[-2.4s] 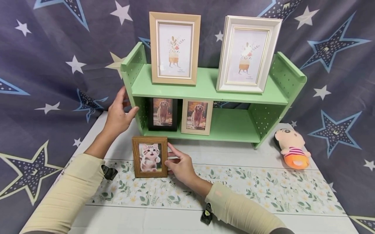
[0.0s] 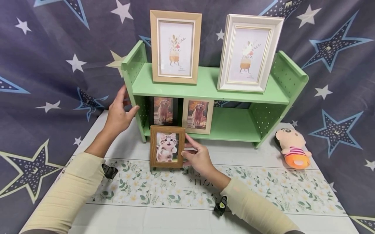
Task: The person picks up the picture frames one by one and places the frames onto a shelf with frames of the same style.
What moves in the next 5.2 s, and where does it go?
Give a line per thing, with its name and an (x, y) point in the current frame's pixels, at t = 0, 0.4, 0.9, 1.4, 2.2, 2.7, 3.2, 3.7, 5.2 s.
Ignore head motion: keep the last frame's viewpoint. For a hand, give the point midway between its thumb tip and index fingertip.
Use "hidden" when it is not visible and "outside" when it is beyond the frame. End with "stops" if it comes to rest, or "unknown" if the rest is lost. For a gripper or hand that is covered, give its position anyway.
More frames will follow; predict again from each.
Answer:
brown wooden frame with kitten photo: (168, 147) (173, 145) (182, 142) (189, 140) (200, 137) (207, 135) (213, 133) (222, 131) (231, 121)
right hand: (180, 142) (186, 141) (194, 138) (202, 136) (213, 133) (220, 131) (226, 128) (234, 126) (242, 118)

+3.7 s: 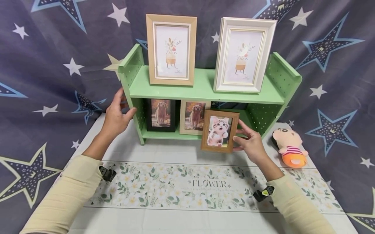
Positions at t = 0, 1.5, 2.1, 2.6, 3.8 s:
brown wooden frame with kitten photo: (220, 131) (228, 121) stops
right hand: (231, 127) (239, 118) (239, 116) stops

